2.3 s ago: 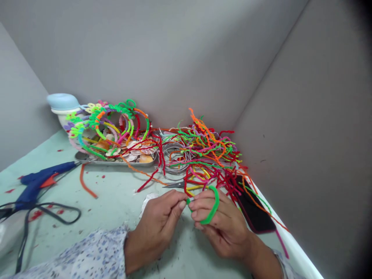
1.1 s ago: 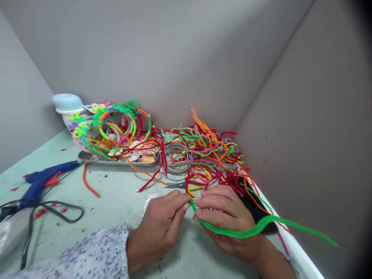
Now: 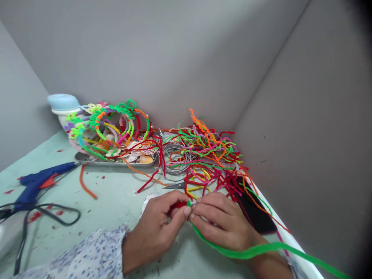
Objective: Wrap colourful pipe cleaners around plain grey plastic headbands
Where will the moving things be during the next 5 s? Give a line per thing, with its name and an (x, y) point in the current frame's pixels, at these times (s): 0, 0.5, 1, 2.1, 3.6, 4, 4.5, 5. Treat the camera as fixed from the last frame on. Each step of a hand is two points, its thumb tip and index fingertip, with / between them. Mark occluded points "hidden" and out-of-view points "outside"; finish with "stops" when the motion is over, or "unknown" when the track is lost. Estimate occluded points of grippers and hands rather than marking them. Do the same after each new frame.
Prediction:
green pipe cleaner: (256, 251) (263, 244) outside (256, 259) (209, 193) (209, 194) (215, 186) (250, 210)
grey plastic headband: (192, 205) (195, 203) (206, 229) (207, 226) (203, 219) (200, 219) (197, 203) (193, 200)
left hand: (188, 208)/(191, 212) (188, 208)/(189, 213) (192, 231)/(195, 233) (190, 229)/(197, 225) (187, 224)/(189, 229) (186, 215)/(187, 221) (185, 215)/(191, 210) (175, 185)/(177, 190)
right hand: (197, 220)/(193, 221) (209, 215)/(199, 215) (199, 225)/(197, 225) (196, 213)/(188, 212) (202, 202)/(211, 205) (204, 215)/(216, 219) (204, 217)/(208, 201) (243, 221)/(226, 218)

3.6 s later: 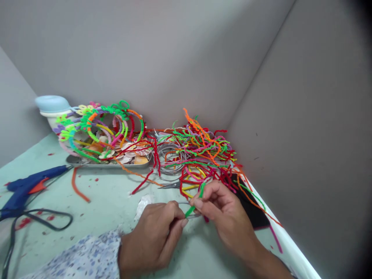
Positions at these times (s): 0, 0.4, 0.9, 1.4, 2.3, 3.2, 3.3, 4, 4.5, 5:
green pipe cleaner: (202, 190) (202, 191) (207, 183) (239, 204) (214, 173) (204, 173) (205, 174) (208, 174) (215, 171) (212, 169)
grey plastic headband: (196, 215) (193, 216) (191, 200) (186, 198) (184, 200) (190, 215) (189, 215) (189, 217) (193, 213) (191, 205)
left hand: (180, 221)/(182, 226) (179, 213)/(180, 219) (178, 213)/(185, 208) (168, 184)/(170, 189) (173, 176)/(171, 184) (175, 189)/(177, 191) (175, 188)/(177, 192) (177, 189)/(178, 192) (179, 187)/(180, 193) (178, 181)/(177, 192)
right hand: (194, 200)/(203, 202) (196, 211)/(208, 215) (197, 214)/(199, 197) (231, 215)/(216, 213) (186, 178)/(182, 174) (189, 182)/(186, 189) (189, 181)/(187, 191) (189, 183)/(187, 191) (192, 181)/(184, 187) (192, 183)/(180, 183)

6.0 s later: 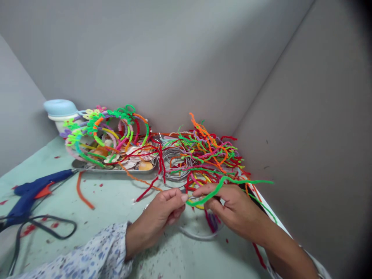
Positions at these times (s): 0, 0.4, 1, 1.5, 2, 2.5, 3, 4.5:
green pipe cleaner: (223, 180) (220, 177) (220, 178) (235, 190) (233, 191) (250, 227) (253, 234) (242, 246)
grey plastic headband: (199, 218) (199, 220) (198, 222) (194, 233) (193, 233) (195, 235) (194, 236) (194, 226)
left hand: (189, 195)/(179, 208) (188, 195)/(181, 205) (187, 195)/(182, 205) (183, 198)/(180, 206) (183, 201)/(182, 204) (184, 204)/(184, 205) (184, 204)/(183, 206) (182, 204)/(184, 202)
right hand: (207, 199)/(189, 194) (207, 200)/(189, 196) (206, 201)/(189, 197) (198, 201)/(191, 203) (197, 205)/(191, 204) (200, 207)/(193, 205) (203, 211)/(194, 208) (200, 207)/(196, 206)

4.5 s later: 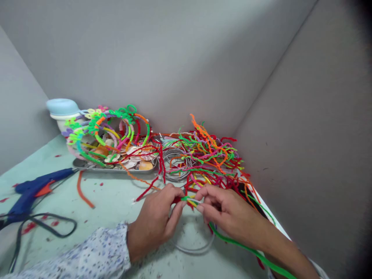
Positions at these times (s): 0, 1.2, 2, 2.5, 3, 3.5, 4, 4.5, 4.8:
green pipe cleaner: (241, 246) (221, 239) (231, 237) (230, 237) (222, 236) (219, 232) (216, 232) (221, 219) (254, 205)
grey plastic headband: (194, 226) (194, 223) (199, 223) (199, 223) (196, 227) (195, 226) (191, 230) (191, 237) (190, 238)
left hand: (182, 204)/(184, 201) (186, 203)/(187, 206) (193, 209)/(193, 211) (193, 207)/(193, 210) (193, 204)/(193, 208) (193, 202)/(193, 205) (189, 199)/(192, 202) (191, 202)/(193, 204) (189, 201)/(190, 206)
right hand: (199, 206)/(196, 206) (196, 204)/(189, 207) (199, 197)/(198, 205) (200, 194)/(202, 203) (200, 196)/(200, 204) (201, 197)/(201, 206) (199, 200)/(198, 211) (205, 190)/(208, 193) (222, 179)/(217, 182)

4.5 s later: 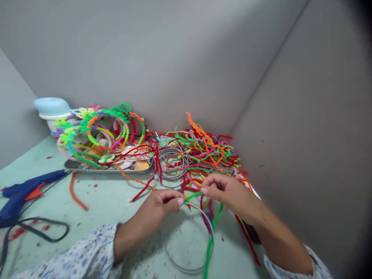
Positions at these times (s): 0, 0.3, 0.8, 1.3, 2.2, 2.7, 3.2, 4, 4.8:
green pipe cleaner: (217, 216) (249, 202) (207, 215) (209, 221) (207, 225) (212, 225) (210, 228) (212, 228) (213, 231)
grey plastic headband: (187, 236) (187, 236) (184, 217) (186, 224) (184, 233) (187, 237) stops
left hand: (187, 200)/(189, 203) (185, 200)/(186, 205) (179, 186)/(180, 186) (183, 194)/(183, 198) (179, 201)/(181, 204) (182, 204)/(183, 204) (178, 205)/(181, 206) (184, 198)/(177, 206) (184, 202)/(178, 209)
right hand: (201, 188)/(204, 191) (217, 177)/(213, 180) (199, 184)/(190, 185) (190, 189)/(187, 191) (186, 199)/(185, 199) (188, 194)/(186, 196) (187, 199)/(186, 198) (187, 201)/(187, 199) (187, 203)/(188, 200)

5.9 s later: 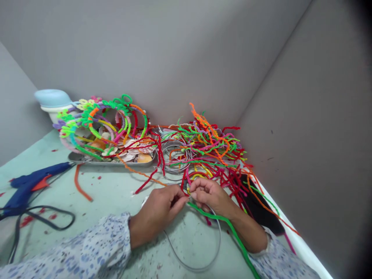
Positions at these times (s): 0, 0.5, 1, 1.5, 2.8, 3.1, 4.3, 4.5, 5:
green pipe cleaner: (228, 223) (230, 224) (231, 227) (231, 227) (253, 220) (251, 218) (210, 202) (214, 233) (206, 225)
grey plastic headband: (192, 234) (193, 234) (194, 231) (192, 229) (190, 234) (189, 231) (181, 217) (184, 235) (179, 237)
left hand: (187, 199)/(183, 205) (184, 201)/(182, 206) (183, 201)/(181, 206) (184, 200)/(182, 200) (182, 195)/(185, 201) (182, 194)/(182, 202) (187, 197)/(181, 203) stops
right hand: (191, 195)/(192, 192) (191, 195)/(191, 192) (190, 195)/(191, 193) (190, 193)/(191, 191) (183, 201)/(186, 193) (187, 198)/(184, 195) (191, 201)/(184, 198) (190, 201)/(185, 199) (195, 192)/(191, 187)

